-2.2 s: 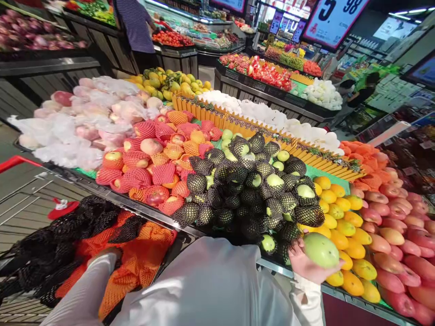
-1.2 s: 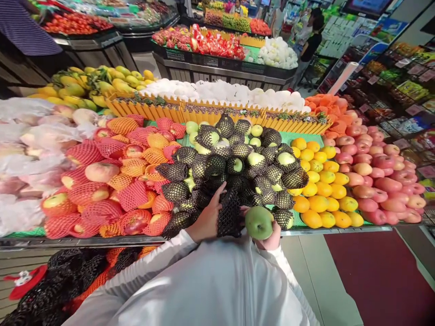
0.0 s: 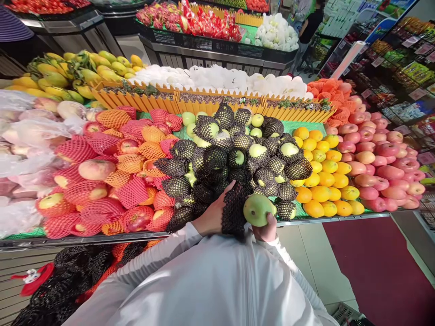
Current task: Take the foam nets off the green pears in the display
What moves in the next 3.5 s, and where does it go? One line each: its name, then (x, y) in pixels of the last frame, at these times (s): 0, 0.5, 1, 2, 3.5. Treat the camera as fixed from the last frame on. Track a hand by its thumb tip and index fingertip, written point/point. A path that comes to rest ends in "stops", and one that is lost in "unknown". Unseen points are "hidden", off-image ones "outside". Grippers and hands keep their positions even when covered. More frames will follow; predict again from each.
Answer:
green round fruit: (259, 210) (262, 209) (250, 209) (233, 206) (229, 215)
left hand: (244, 224)/(247, 189) (235, 205)/(230, 179) (243, 227)/(249, 196) unknown
right hand: (267, 210)/(252, 196) (275, 203)/(251, 197) (252, 206)/(239, 213) (244, 208)/(245, 211) (241, 234)/(247, 227)

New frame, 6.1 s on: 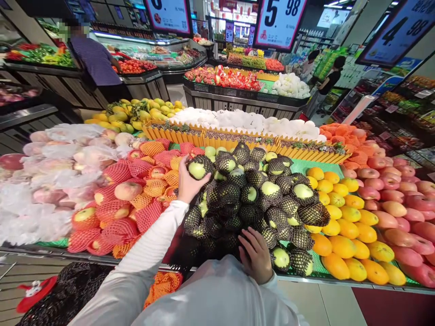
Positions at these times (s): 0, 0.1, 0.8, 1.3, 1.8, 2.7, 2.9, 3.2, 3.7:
green round fruit: (199, 168) (201, 164) (206, 164) (222, 153) (224, 163) stops
black foam net: (201, 167) (202, 163) (208, 164) (224, 153) (225, 164) stops
left hand: (209, 175)/(190, 155) (210, 170)/(194, 152) (213, 167)/(202, 159) (225, 158)/(215, 147) (291, 184)/(282, 174) (279, 174)/(270, 168) (298, 196)/(287, 183) (305, 250)/(312, 231) (265, 240)/(265, 225)
right hand: (241, 248)/(236, 235) (245, 241)/(242, 231) (245, 239)/(243, 237) (257, 249)/(256, 238) (317, 220)/(323, 215) (310, 212)/(312, 199) (304, 203)/(307, 189) (309, 212)/(312, 198) (314, 210)/(314, 200)

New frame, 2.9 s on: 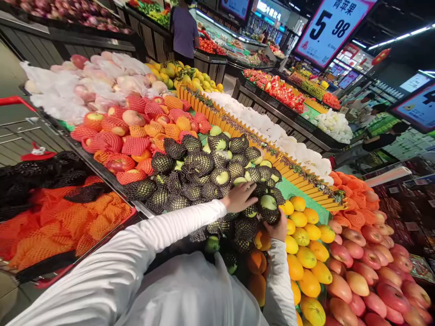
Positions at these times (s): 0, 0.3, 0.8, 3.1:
left hand: (257, 200)/(257, 186) (235, 251)/(252, 239) (203, 214)/(212, 203) (159, 173)/(168, 174)
right hand: (266, 218)/(278, 208) (264, 227)/(276, 218) (269, 226)/(278, 222) (155, 191)/(168, 182)

